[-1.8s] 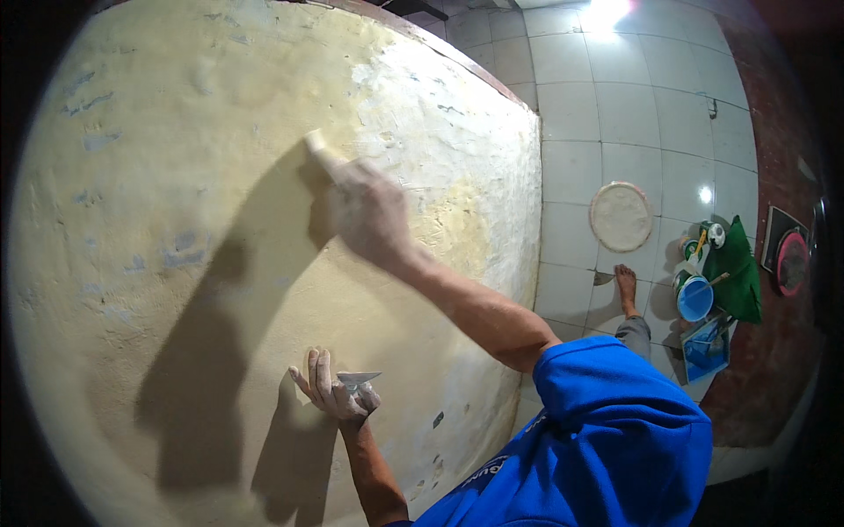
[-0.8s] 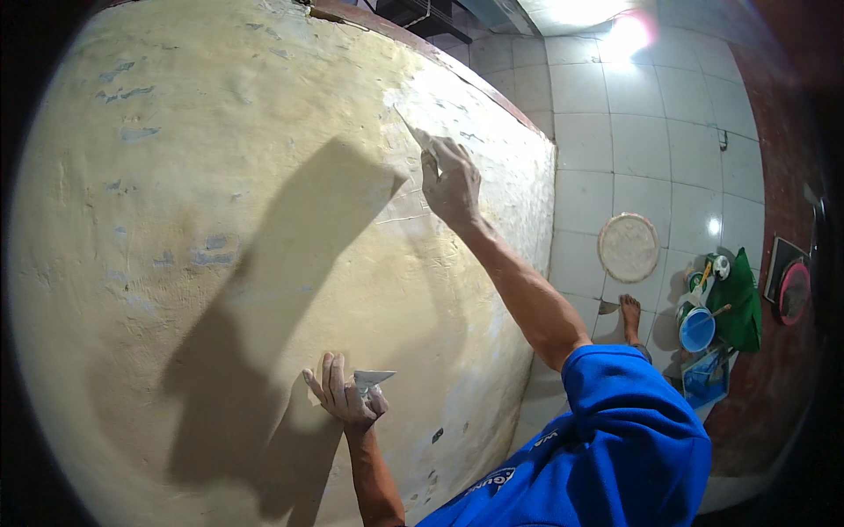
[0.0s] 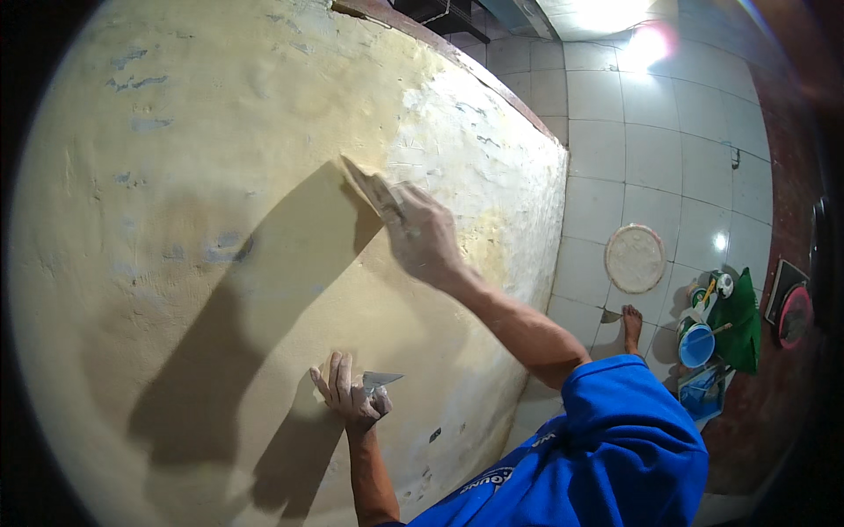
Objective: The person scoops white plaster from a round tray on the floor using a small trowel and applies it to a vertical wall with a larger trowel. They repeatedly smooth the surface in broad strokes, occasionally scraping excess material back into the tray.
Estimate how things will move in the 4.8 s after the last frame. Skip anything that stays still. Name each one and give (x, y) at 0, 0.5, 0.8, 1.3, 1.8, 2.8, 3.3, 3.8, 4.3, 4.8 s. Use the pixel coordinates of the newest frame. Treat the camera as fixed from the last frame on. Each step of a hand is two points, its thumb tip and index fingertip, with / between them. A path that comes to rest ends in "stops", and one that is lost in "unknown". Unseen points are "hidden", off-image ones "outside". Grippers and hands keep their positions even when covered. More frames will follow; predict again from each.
wide red plaster-covered scraper: (369, 188) (386, 205) (551, 187) (525, 122) (559, 194) (548, 161) (493, 127) (510, 146) (564, 157) (541, 146)
small metal putty knife: (377, 382) (366, 379) (362, 374) (343, 384) (345, 376) (345, 378) (362, 356) (352, 377) hidden hidden
left hand: (375, 384)/(360, 373) (370, 378)/(353, 364) (365, 381)/(354, 365) (349, 380)/(334, 366) (351, 377)/(330, 361) (339, 366)/(325, 352) (366, 345)/(345, 329) (360, 372)/(344, 359) (366, 363)/(351, 354) (347, 367)/(332, 361)
right hand: (393, 203)/(380, 171) (410, 225)/(394, 202) (555, 193)/(549, 185) (527, 142)/(524, 126) (563, 192)/(561, 193) (551, 160)/(549, 161) (502, 138)/(496, 118) (514, 150)/(514, 139) (571, 164)/(568, 159) (552, 161)/(547, 147)

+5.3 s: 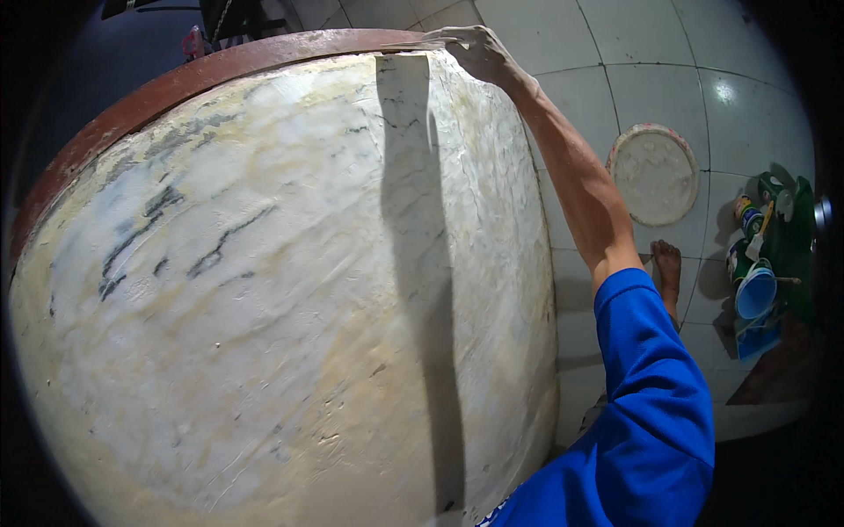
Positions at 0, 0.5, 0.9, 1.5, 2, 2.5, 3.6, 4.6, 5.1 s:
wide red plaster-covered scraper: (425, 46) (451, 51) (468, 83) (475, 55) (483, 59) (390, 147) (496, 128) (274, 411) (431, 223)
right hand: (447, 45)/(433, 35) (474, 60)/(461, 48) (483, 96)/(461, 78) (494, 64)/(484, 54) (481, 59)/(483, 59) (429, 147)/(404, 126) (499, 132)/(489, 123) (312, 442)/(284, 409) (450, 223)/(445, 214)

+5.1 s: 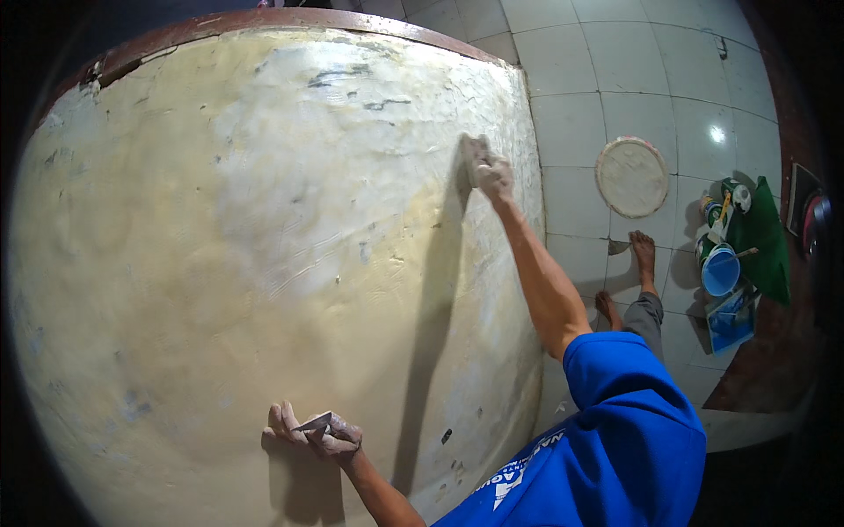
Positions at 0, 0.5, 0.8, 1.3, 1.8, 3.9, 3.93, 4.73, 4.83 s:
wide red plaster-covered scraper: (476, 158) (458, 181) (407, 275) (357, 220) (499, 190) (508, 199) (508, 193) (415, 211) (403, 233)
small metal putty knife: (316, 424) (304, 423) (326, 445) (340, 445) (342, 446) (347, 432) (349, 428) (452, 420) (460, 425)
left hand: (327, 411)/(311, 406) (321, 424)/(307, 414) (338, 443)/(314, 435) (346, 438)/(331, 431) (345, 440)/(317, 441) (356, 435)/(331, 431) (357, 433)/(332, 430) (453, 428)/(445, 425) (463, 433)/(456, 430)
right hand: (489, 158)/(485, 155) (463, 192)/(456, 174) (437, 271)/(424, 254) (371, 247)/(359, 213) (505, 195)/(496, 180) (507, 192)/(502, 191) (500, 188)/(497, 187) (429, 221)/(421, 200) (418, 252)/(405, 232)

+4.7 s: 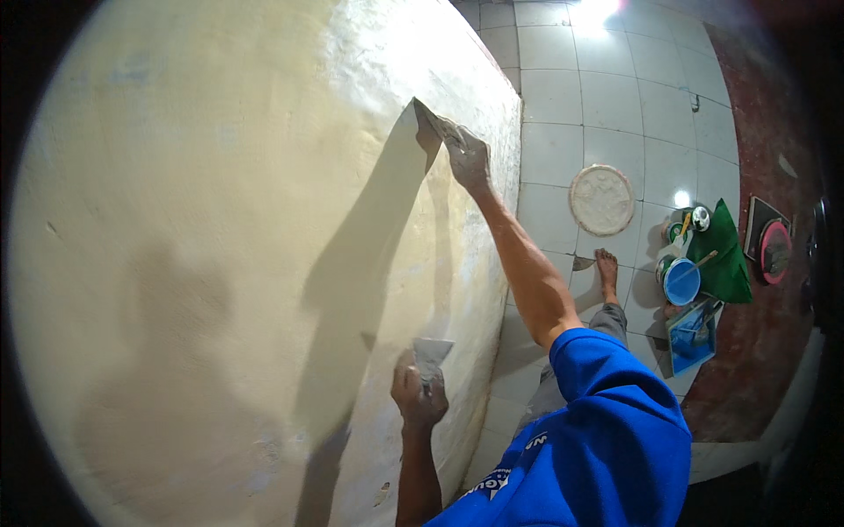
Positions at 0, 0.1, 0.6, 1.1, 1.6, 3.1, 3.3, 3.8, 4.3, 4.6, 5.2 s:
wide red plaster-covered scraper: (438, 125) (424, 138) (467, 207) (475, 159) (407, 125) (433, 140) (416, 240) (319, 153) (431, 139) (257, 246) (413, 164)
small metal putty knife: (430, 358) (435, 374) (428, 381) (454, 384) (458, 384) (473, 379) (464, 385) (461, 388) (456, 390) (463, 371) (473, 356)
left hand: (431, 370)/(420, 365) (438, 385)/(429, 381) (446, 391)/(442, 381) (464, 400)/(466, 393) (467, 400)/(467, 399) (480, 393)/(480, 390) (473, 396)/(475, 391) (472, 400)/(474, 395) (471, 398)/(472, 393) (473, 387)/(473, 382) (485, 372)/(483, 381)
right hand: (447, 135)/(445, 119) (431, 161)/(426, 137) (483, 218)/(473, 209) (480, 155)/(471, 150) (405, 132)/(399, 126) (432, 164)/(430, 143) (442, 238)/(426, 220) (348, 192)/(339, 176) (448, 118)/(454, 122) (304, 219)/(268, 198) (446, 165)/(424, 150)

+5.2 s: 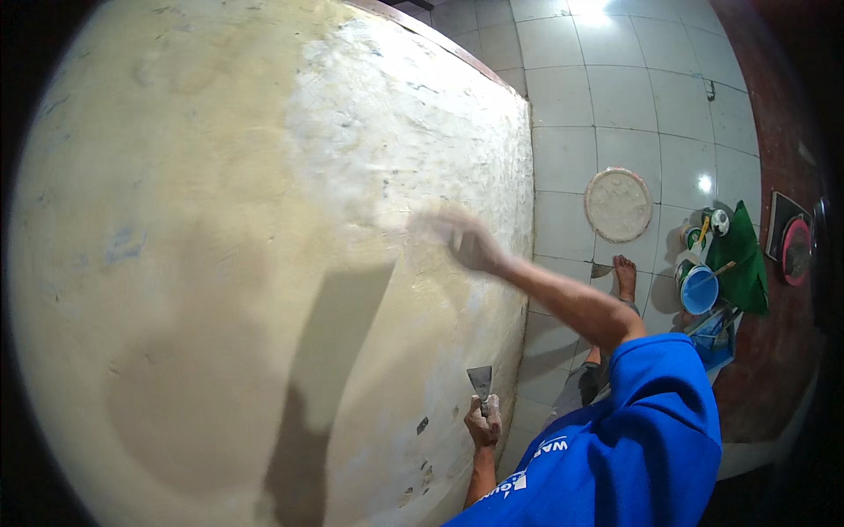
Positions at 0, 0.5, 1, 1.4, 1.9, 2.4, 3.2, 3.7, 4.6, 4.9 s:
wide red plaster-covered scraper: (406, 227) (400, 19) (413, 4) (402, 245) (410, 112) (489, 40) (474, 58) (485, 247) (517, 191) (532, 143)
small metal putty knife: (481, 383) (496, 372) (501, 363) (507, 361) (511, 366) (521, 356) (544, 330) (536, 320) (552, 235) (544, 220)
left hand: (492, 398)/(490, 406) (505, 387)/(502, 398) (509, 381)/(506, 392) (513, 381)/(507, 390) (517, 384)/(511, 391) (529, 372)/(522, 380) (552, 344)/(551, 351) (552, 331)/(556, 336) (558, 239)/(550, 238) (543, 238)/(533, 235)
right hand: (440, 222)/(415, 213) (415, 32)/(403, 24) (402, 27)/(388, 14) (431, 234)/(392, 231) (439, 129)/(421, 120) (484, 57)/(480, 52) (478, 48)/(469, 42) (501, 247)/(490, 237) (526, 202)/(516, 192) (541, 145)/(535, 143)

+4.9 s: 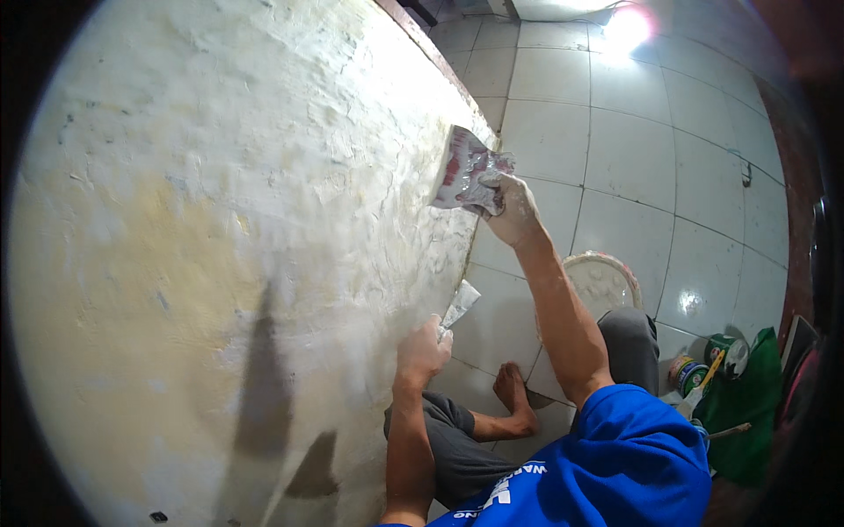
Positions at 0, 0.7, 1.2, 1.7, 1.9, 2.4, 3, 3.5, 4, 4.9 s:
wide red plaster-covered scraper: (468, 173) (473, 86) (499, 143) (477, 123) (457, 132) (455, 101) (390, 178) (378, 121) (466, 241) (665, 324)
small metal putty knife: (458, 307) (470, 309) (476, 309) (448, 327) (451, 322) (454, 326) (410, 294) (322, 379) (391, 304) (512, 318)
left hand: (446, 335)/(434, 327) (452, 337)/(442, 329) (441, 344)/(441, 331) (439, 354)/(426, 349) (436, 352)/(425, 345) (443, 356)/(431, 348) (412, 330)/(404, 326) (368, 372)/(357, 367) (406, 330)/(402, 325) (522, 335)/(523, 329)
right hand: (483, 179)/(474, 175) (481, 98)/(474, 84) (492, 145)/(482, 139) (478, 109)/(479, 115) (458, 143)/(459, 136) (456, 99)/(456, 99) (413, 202)/(397, 187) (384, 160)/(376, 149) (474, 253)/(464, 248) (668, 339)/(665, 335)

